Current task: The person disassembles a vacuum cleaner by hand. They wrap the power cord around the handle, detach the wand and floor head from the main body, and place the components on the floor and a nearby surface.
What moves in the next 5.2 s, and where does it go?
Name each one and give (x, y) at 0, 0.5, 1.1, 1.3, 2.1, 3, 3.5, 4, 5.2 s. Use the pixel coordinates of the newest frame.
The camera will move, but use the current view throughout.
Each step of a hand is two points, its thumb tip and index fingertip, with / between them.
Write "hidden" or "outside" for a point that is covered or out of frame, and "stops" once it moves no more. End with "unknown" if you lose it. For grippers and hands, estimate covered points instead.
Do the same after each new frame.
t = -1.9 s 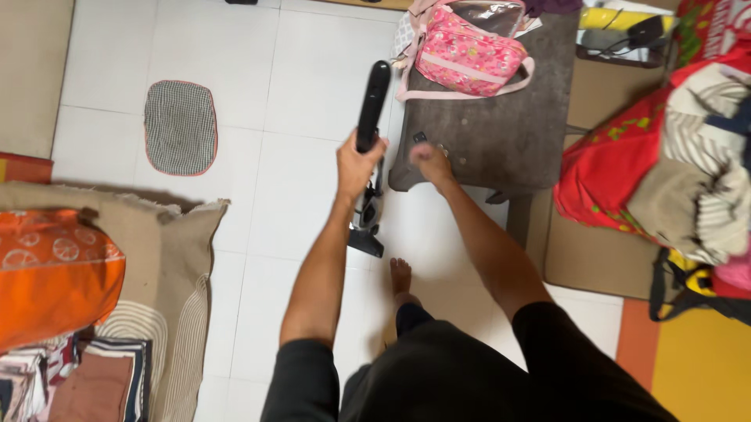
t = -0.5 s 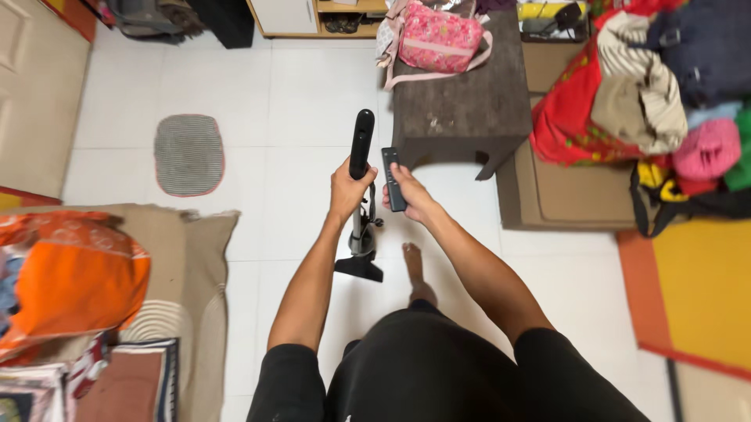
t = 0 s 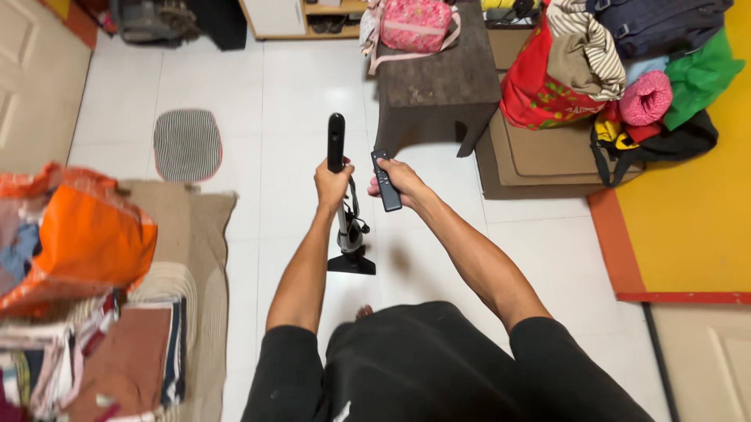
black and silver stick vacuum cleaner: (345, 205) (348, 245) (327, 255) (323, 258) (325, 269) (327, 283) (357, 241) (374, 174) (367, 67)
black remote control: (386, 181) (385, 220) (367, 199) (360, 200) (360, 222) (355, 241) (408, 205) (412, 175) (401, 104)
left hand: (350, 166)/(346, 162) (340, 200)/(337, 201) (326, 203)/(323, 206) (324, 206)/(321, 208) (335, 218)/(332, 221) (327, 227)/(320, 229) (358, 182)/(349, 178) (391, 134)/(389, 125) (407, 55)/(407, 45)
right hand: (380, 158)/(376, 169) (382, 198)/(376, 205) (364, 177)/(353, 184) (356, 177)/(347, 182) (361, 198)/(350, 203) (356, 223)/(353, 224) (405, 199)/(403, 194) (408, 168)/(407, 167) (410, 110)/(413, 98)

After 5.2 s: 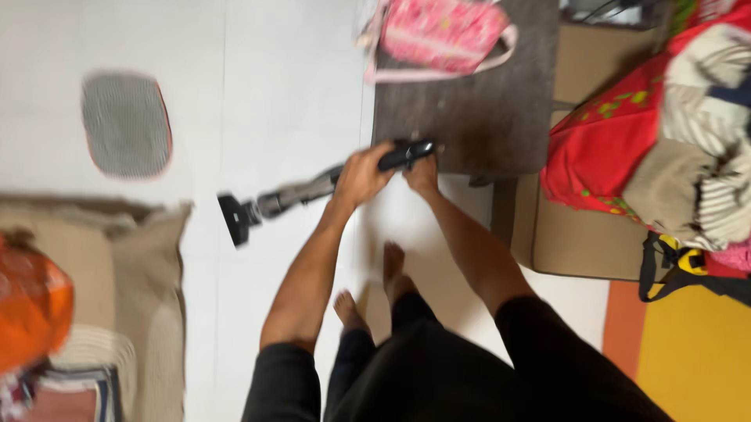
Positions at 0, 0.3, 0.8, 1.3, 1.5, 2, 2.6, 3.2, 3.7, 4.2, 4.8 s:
black and silver stick vacuum cleaner: (319, 186) (317, 184) (296, 247) (246, 414) outside outside outside outside outside outside outside
black remote control: (390, 168) (394, 136) (400, 152) stops
left hand: (392, 166)/(394, 147) (397, 158)/(401, 138) (370, 240)/(379, 222) outside/(278, 410) outside outside outside outside outside outside outside
right hand: (404, 172)/(412, 152) (389, 151)/(395, 137) (379, 232)/(365, 206) outside outside outside outside outside outside outside outside

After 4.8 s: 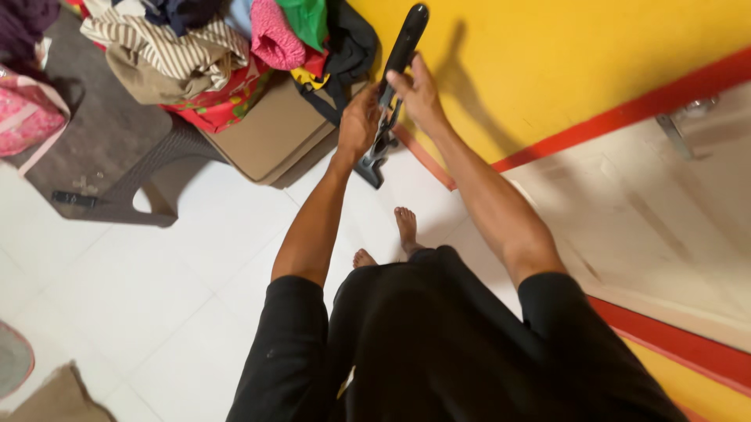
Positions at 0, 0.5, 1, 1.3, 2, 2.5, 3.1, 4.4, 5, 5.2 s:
black and silver stick vacuum cleaner: (386, 103) (391, 78) (401, 72) (391, 77) (386, 95) (391, 93) (383, 93) (383, 93) (383, 93) hidden
left hand: (378, 102)/(374, 79) (376, 89)/(372, 76) (370, 87)/(368, 76) (367, 89)/(365, 79) (352, 107)/(349, 96) (350, 120)/(348, 107) (352, 135)/(351, 123) (257, 377)/(252, 366) outside outside
right hand: (385, 73)/(392, 55) (402, 28)/(410, 14) (420, 21)/(436, 8) (401, 42)/(414, 25) (383, 81)/(391, 72) (395, 74)/(404, 65) (397, 98)/(416, 75) (272, 367)/(272, 364) outside outside

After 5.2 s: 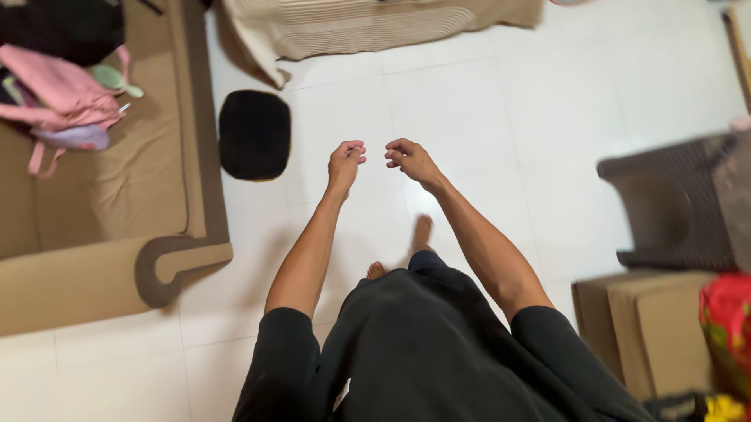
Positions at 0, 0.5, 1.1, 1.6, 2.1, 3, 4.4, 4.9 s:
left hand: (357, 150)/(362, 146) (317, 54)/(320, 52) outside outside outside outside outside outside
right hand: (391, 154)/(388, 151) (358, 41)/(356, 44) outside outside outside outside outside outside

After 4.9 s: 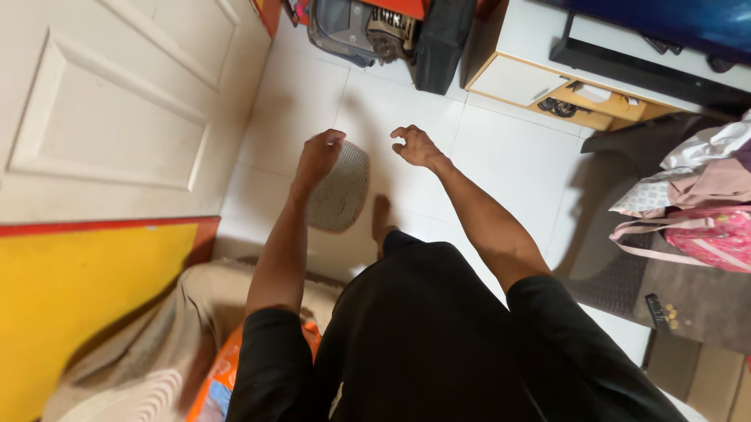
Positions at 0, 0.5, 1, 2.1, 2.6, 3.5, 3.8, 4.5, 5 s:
left hand: (339, 140)/(343, 136) (386, 71)/(391, 67) (401, 97)/(410, 96) (513, 256)/(517, 261) (555, 337)/(556, 341) outside outside outside outside
right hand: (395, 146)/(393, 136) (428, 99)/(438, 87) (426, 151)/(442, 149) (500, 284)/(517, 273) (534, 359)/(553, 369) outside outside outside outside

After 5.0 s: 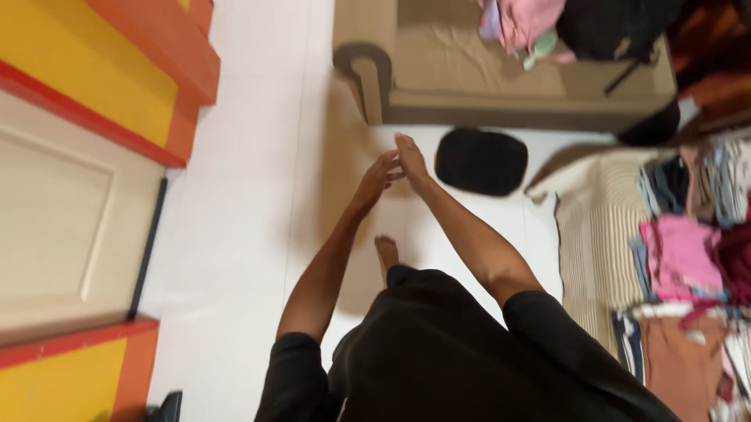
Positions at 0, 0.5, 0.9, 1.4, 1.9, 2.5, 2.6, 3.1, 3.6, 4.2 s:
left hand: (382, 153)/(397, 152) (305, 49)/(304, 48) outside outside outside outside outside outside outside outside
right hand: (396, 135)/(396, 131) (334, 44)/(352, 30) outside outside outside outside outside outside outside outside

